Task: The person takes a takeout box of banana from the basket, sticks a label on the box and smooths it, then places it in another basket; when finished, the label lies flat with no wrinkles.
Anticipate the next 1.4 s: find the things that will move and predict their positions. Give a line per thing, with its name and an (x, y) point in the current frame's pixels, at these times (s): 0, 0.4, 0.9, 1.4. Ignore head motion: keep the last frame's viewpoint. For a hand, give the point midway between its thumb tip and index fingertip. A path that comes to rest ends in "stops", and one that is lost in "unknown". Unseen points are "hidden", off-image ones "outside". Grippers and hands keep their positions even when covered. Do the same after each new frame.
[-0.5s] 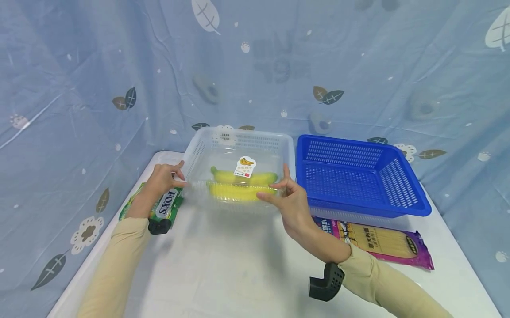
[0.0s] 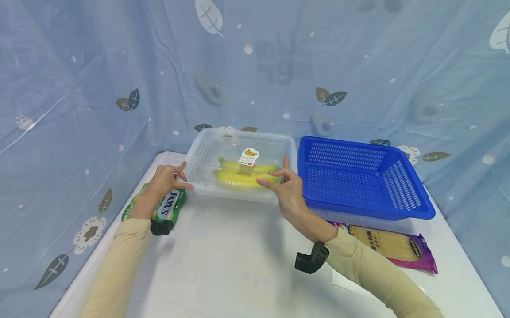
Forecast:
right hand: (264, 177) (261, 166) (260, 166) (258, 170)

